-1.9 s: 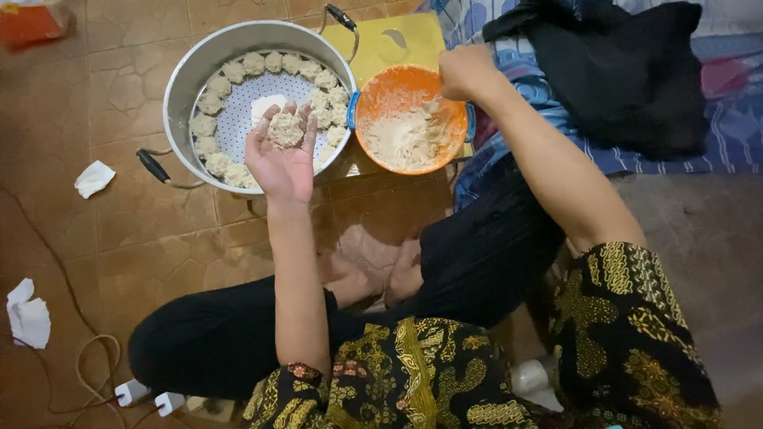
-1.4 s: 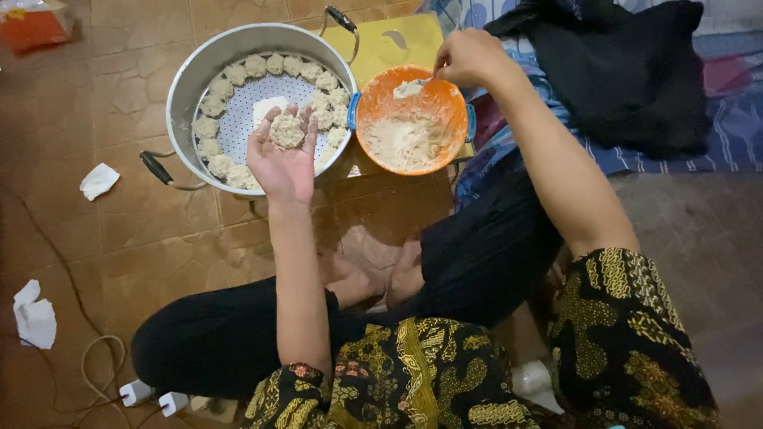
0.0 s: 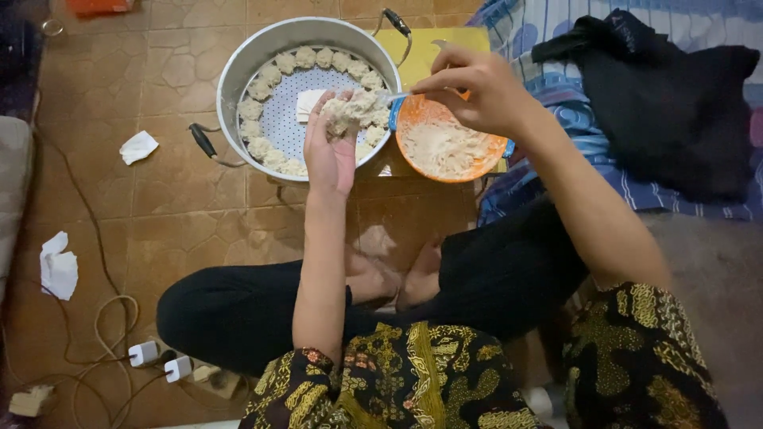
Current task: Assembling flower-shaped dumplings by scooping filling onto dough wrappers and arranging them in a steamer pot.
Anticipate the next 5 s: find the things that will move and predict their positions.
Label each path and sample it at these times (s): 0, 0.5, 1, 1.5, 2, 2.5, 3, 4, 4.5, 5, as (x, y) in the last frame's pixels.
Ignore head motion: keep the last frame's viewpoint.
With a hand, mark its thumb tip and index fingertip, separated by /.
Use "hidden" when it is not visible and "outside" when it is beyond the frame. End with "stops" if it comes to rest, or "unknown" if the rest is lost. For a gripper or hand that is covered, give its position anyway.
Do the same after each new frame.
filled dumpling: (337, 117) (339, 115) (342, 118) (344, 118) (342, 118) (337, 115) (322, 113) (340, 125) (348, 138) (348, 134)
small metal spoon: (396, 97) (387, 102) (396, 88) (395, 89) (397, 71) (390, 95) (378, 107) (397, 99) (403, 99) (398, 110)
left hand: (334, 112)/(327, 91) (326, 107)/(334, 87) (329, 109)/(340, 90) (334, 112)/(343, 89) (339, 115)/(342, 87) (328, 112)/(329, 84) (304, 114)/(304, 85) (317, 116)/(342, 98) (329, 123)/(348, 112) (330, 121)/(358, 112)
right hand: (424, 94)/(413, 92) (412, 99)/(396, 98) (432, 85)/(413, 88) (425, 88)/(412, 85) (429, 72)/(416, 67) (422, 96)/(407, 93) (411, 113)/(394, 108) (430, 92)/(417, 91) (436, 93)/(419, 91) (432, 102)/(420, 102)

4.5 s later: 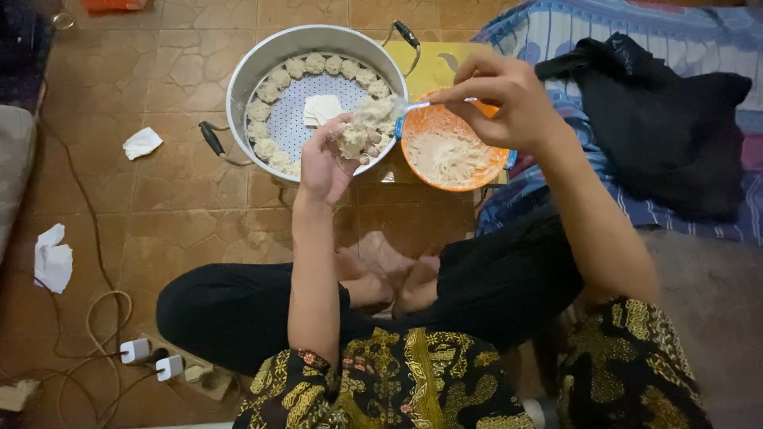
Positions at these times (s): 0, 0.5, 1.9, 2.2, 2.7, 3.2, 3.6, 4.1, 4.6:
filled dumpling: (356, 142) (357, 138) (321, 118) (325, 117) (329, 116) (342, 119) (342, 120) (325, 115) (326, 108)
small metal spoon: (414, 106) (407, 117) (375, 121) (376, 122) (379, 113) (395, 94) (398, 94) (398, 92) (390, 95)
left hand: (338, 126)/(358, 117) (341, 124)/(368, 117) (295, 119)/(298, 90) (299, 120)/(303, 90) (296, 123)/(308, 90) (317, 116)/(332, 95) (314, 114)/(331, 97) (297, 120)/(306, 99) (299, 124)/(293, 93)
right hand: (446, 101)/(430, 99) (441, 111)/(429, 110) (408, 123)/(390, 123) (408, 124)/(393, 127) (414, 115)/(392, 119) (427, 90)/(408, 96) (429, 97)/(416, 94) (430, 98)/(414, 92) (429, 94)/(406, 97)

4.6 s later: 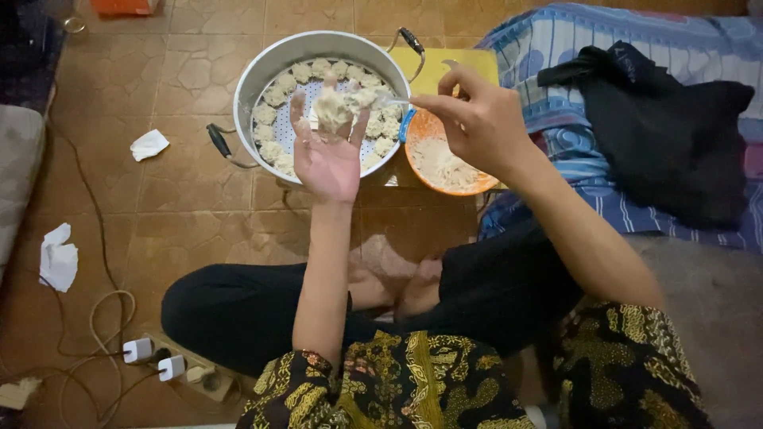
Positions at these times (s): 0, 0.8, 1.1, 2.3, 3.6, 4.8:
filled dumpling: (333, 112) (334, 122) (336, 122) (330, 115) (319, 127) (352, 128)
small metal spoon: (396, 100) (384, 110) (387, 113) (392, 109) (387, 125) (457, 122)
left hand: (306, 127)/(300, 97) (303, 121)/(321, 102) (305, 121)/(322, 103) (303, 132)/(311, 105) (285, 134)/(299, 101) (338, 117)/(345, 99)
right hand: (434, 99)/(412, 102) (417, 116)/(397, 109) (418, 115)/(400, 108) (422, 111)/(406, 108) (418, 127)/(400, 129) (486, 113)/(468, 115)

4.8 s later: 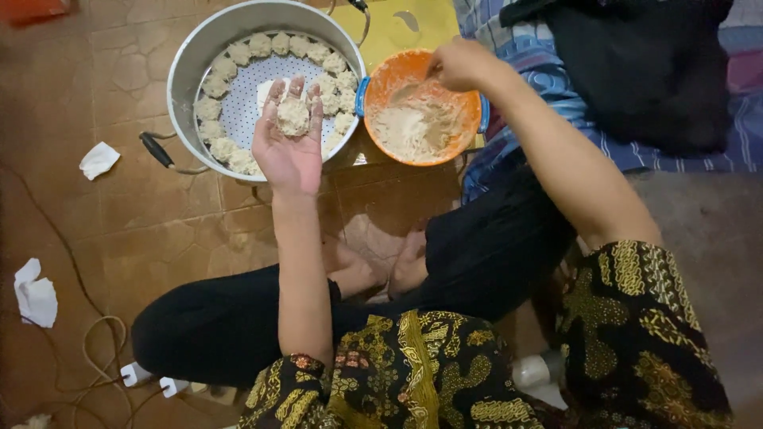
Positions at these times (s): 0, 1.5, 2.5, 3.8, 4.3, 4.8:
small metal spoon: (416, 87) (413, 85) (449, 96) (453, 95) (445, 76) (351, 93)
left hand: (273, 107)/(280, 84) (282, 107)/(282, 85) (285, 108)/(284, 83) (284, 109)/(284, 84) (285, 108)/(289, 88) (276, 109)/(298, 82)
right hand: (445, 72)/(427, 77) (435, 75)/(420, 81) (465, 75)/(467, 78) (459, 86)/(462, 83) (462, 68)/(454, 71) (381, 86)/(358, 90)

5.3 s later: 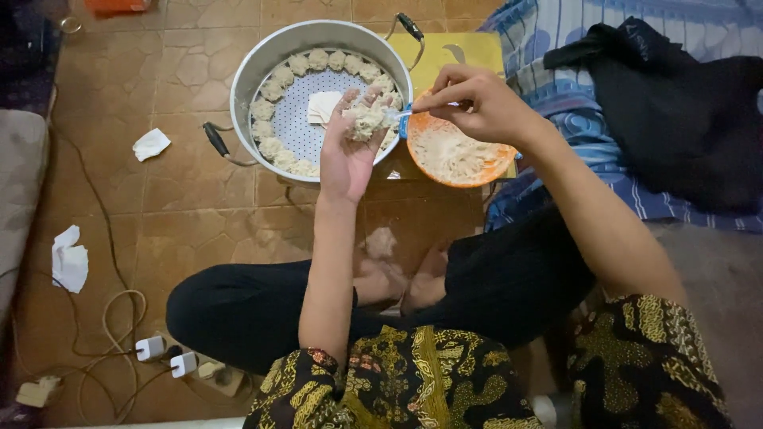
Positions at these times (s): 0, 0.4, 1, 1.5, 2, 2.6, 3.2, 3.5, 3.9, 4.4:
small metal spoon: (403, 113) (405, 102) (407, 102) (402, 105) (411, 96) (408, 98) (417, 81) (408, 97) (408, 94) (398, 103)
left hand: (354, 114)/(355, 91) (350, 116)/(351, 92) (351, 118)/(347, 90) (344, 122)/(334, 86) (341, 127)/(334, 82) (338, 129)/(334, 80) (335, 124)/(334, 79) (332, 123)/(335, 79) (328, 119)/(332, 78) (322, 116)/(332, 78)
right hand: (430, 111)/(412, 108) (442, 96)/(421, 97) (442, 96)/(422, 96) (435, 103)/(419, 103) (445, 92)/(425, 93) (442, 96)/(424, 93) (450, 81)/(437, 78) (448, 89)/(425, 93) (442, 92)/(426, 92) (431, 100)/(412, 101)

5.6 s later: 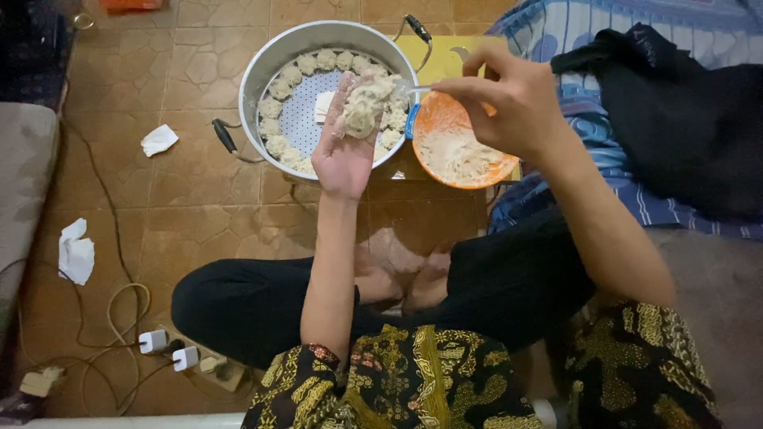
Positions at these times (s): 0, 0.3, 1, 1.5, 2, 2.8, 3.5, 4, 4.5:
filled dumpling: (359, 118) (362, 118) (361, 120) (363, 119) (355, 119) (352, 123) (353, 123) (349, 117) (337, 119)
small metal spoon: (417, 88) (414, 99) (400, 107) (411, 99) (424, 82) (416, 94) (418, 91) (426, 68) (394, 103)
left hand: (340, 117)/(345, 80) (341, 117)/(346, 79) (339, 117)/(354, 77) (359, 119)/(355, 79) (344, 117)/(345, 81) (336, 125)/(341, 80) (338, 124)/(339, 76) (333, 124)/(335, 78) (319, 120)/(318, 87)
right hand: (450, 88)/(433, 84) (444, 94)/(428, 94) (441, 102)/(413, 105) (448, 88)/(425, 99) (457, 82)/(443, 79) (451, 93)/(433, 89) (463, 92)/(437, 87) (462, 73)/(448, 67) (429, 105)/(410, 99)

